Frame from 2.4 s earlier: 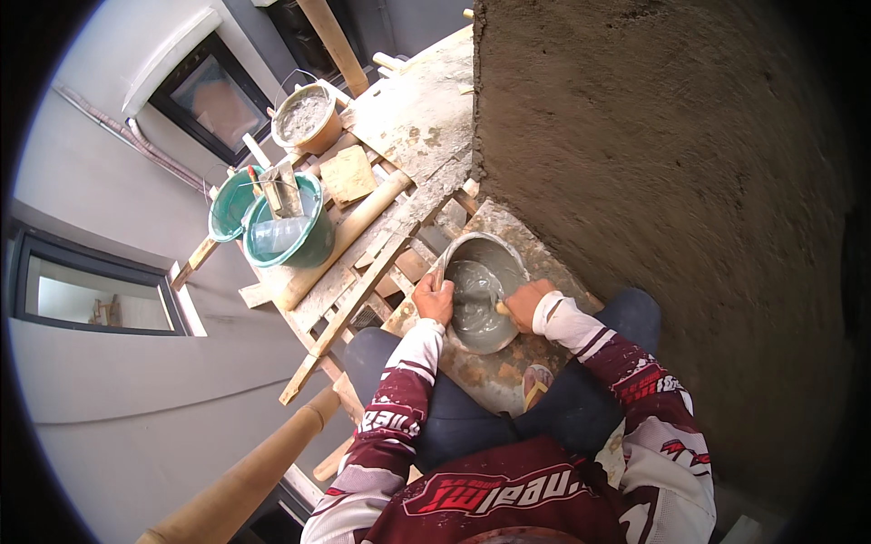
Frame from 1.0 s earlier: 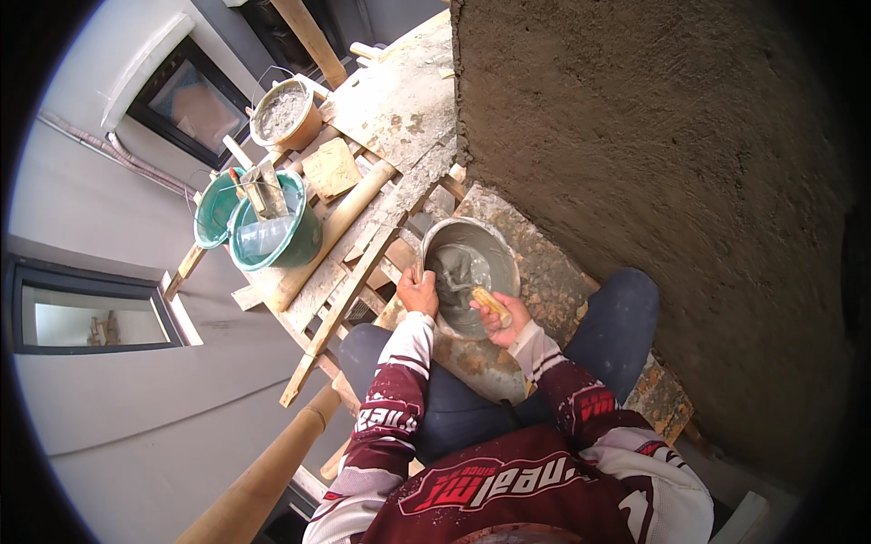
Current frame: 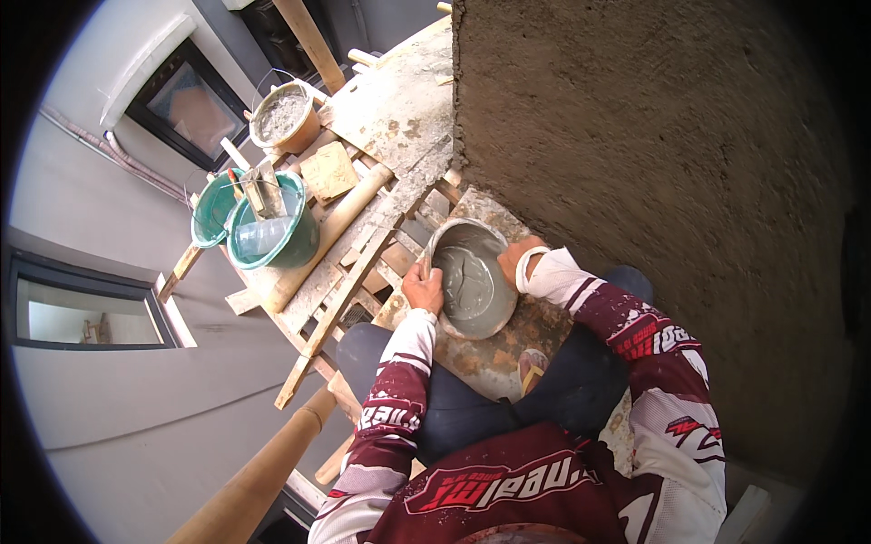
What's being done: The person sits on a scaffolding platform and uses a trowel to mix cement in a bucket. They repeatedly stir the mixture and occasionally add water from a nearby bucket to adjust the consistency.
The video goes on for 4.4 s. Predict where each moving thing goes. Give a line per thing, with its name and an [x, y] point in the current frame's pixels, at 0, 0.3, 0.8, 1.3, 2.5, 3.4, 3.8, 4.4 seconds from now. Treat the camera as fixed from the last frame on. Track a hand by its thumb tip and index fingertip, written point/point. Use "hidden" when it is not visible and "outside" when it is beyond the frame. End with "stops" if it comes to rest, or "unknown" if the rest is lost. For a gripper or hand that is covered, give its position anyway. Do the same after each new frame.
pointed trowel with wooden handle: [498, 264] [484, 303] [471, 284] [499, 264] [474, 259] [481, 303] [467, 306] [495, 291]
left hand: [435, 267]/[428, 280] [436, 269]/[431, 271] [430, 271]/[427, 269] [434, 271]/[430, 263] [421, 258]/[426, 274] [429, 258]/[433, 273] [423, 257]/[429, 273] [419, 259]/[423, 280]
right hand: [513, 273]/[518, 269] [497, 308]/[515, 319] [487, 289]/[475, 301] [508, 273]/[513, 271] [491, 262]/[491, 254] [494, 318]/[502, 319] [475, 318]/[477, 318] [515, 293]/[501, 302]

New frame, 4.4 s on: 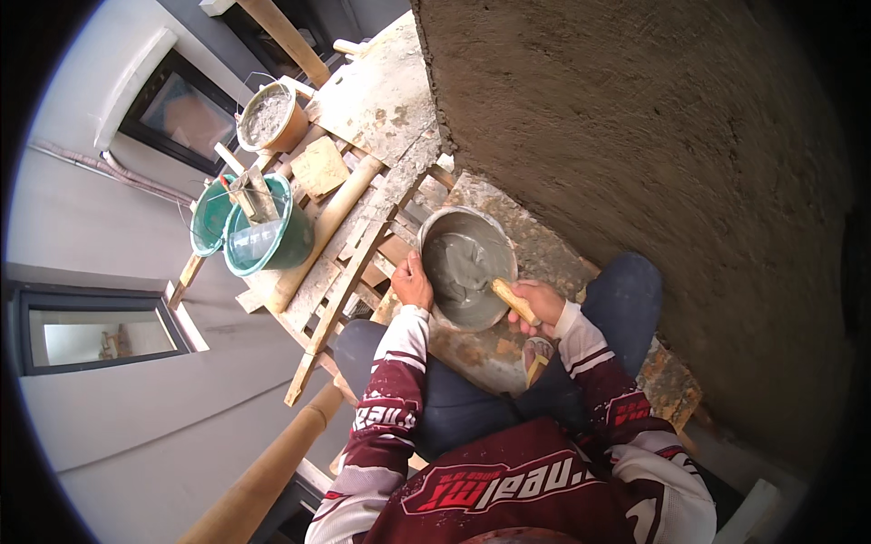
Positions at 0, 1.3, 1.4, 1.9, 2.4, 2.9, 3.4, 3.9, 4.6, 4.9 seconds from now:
pointed trowel with wooden handle: [491, 283] [481, 285] [480, 288] [464, 275] [477, 272] [475, 261] [473, 264] [472, 266] [487, 286] [468, 297]
left hand: [413, 252]/[419, 273] [422, 248]/[429, 260] [422, 250]/[428, 259] [413, 250]/[423, 266] [417, 246]/[424, 267] [410, 250]/[418, 265] [417, 249]/[422, 259] [419, 248]/[426, 267] [426, 251]/[430, 256] [418, 250]/[427, 263]
right hand: [512, 284]/[499, 294] [492, 291]/[502, 285] [493, 299]/[500, 289] [483, 275]/[467, 287] [486, 275]/[494, 290] [488, 271]/[490, 267] [491, 269]/[491, 258] [491, 270]/[494, 264] [500, 295]/[504, 283] [481, 306]/[484, 307]

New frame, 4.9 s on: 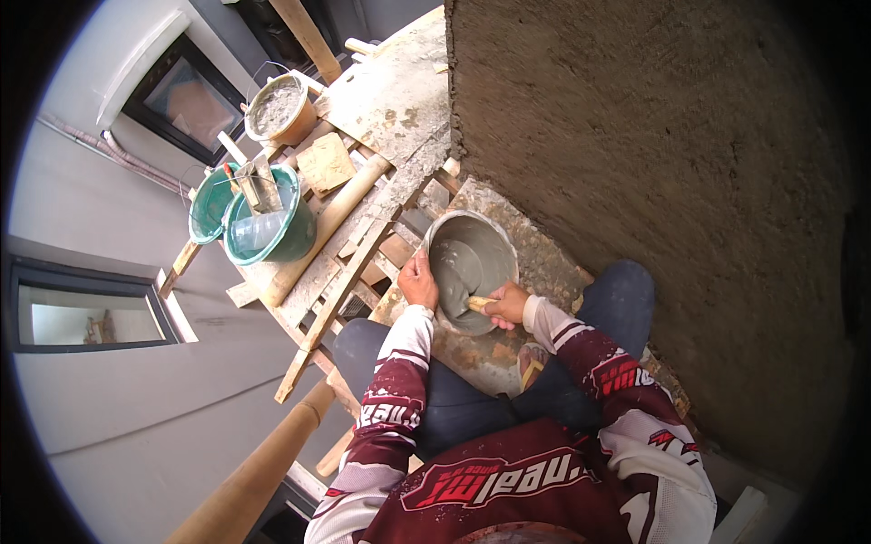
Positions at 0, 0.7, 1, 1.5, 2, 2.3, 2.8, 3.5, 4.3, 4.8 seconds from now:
pointed trowel with wooden handle: [468, 301] [479, 279] [485, 289] [483, 267] [472, 300] [475, 276] [484, 287] [479, 301] [481, 312] [493, 316]
left hand: [421, 252]/[429, 266] [423, 252]/[429, 270] [420, 253]/[426, 265] [427, 250]/[432, 266] [426, 252]/[432, 260] [420, 249]/[426, 266] [420, 248]/[428, 266] [375, 261]/[369, 268] [274, 225]/[268, 224] [266, 186]/[235, 187]
right hand: [481, 309]/[483, 311] [494, 288]/[495, 299] [503, 293]/[508, 291] [501, 286]/[503, 281] [484, 309]/[487, 312] [494, 280]/[482, 293] [488, 293]/[503, 312] [500, 322]/[497, 296] [502, 336]/[508, 306] [516, 352]/[526, 322]

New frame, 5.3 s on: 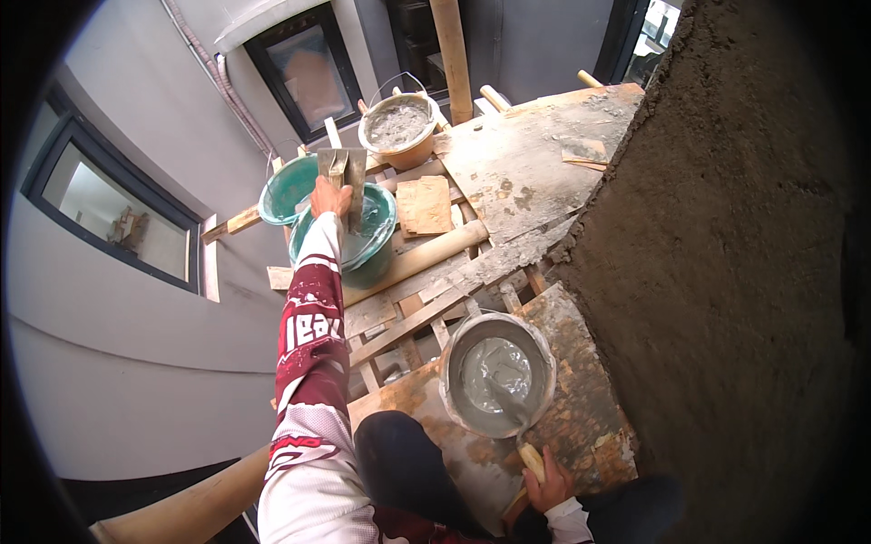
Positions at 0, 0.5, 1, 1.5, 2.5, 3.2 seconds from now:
pointed trowel with wooden handle: [520, 434] [528, 411] [535, 407] [516, 422] [521, 440] [564, 419]
rectangular plastering float: [342, 182] [314, 159] [408, 345] [473, 386] [486, 376] [467, 375]
left hand: [345, 189]/[326, 182] [317, 185]/[302, 171] [393, 370]/[379, 343] [470, 415]/[461, 391] [482, 400]/[469, 384] [449, 393]/[436, 372]
right hand: [527, 474]/[548, 448] [531, 446]/[546, 426] [538, 444]/[549, 428] [513, 468]/[537, 440] [516, 490]/[536, 464] [566, 480]/[566, 458]

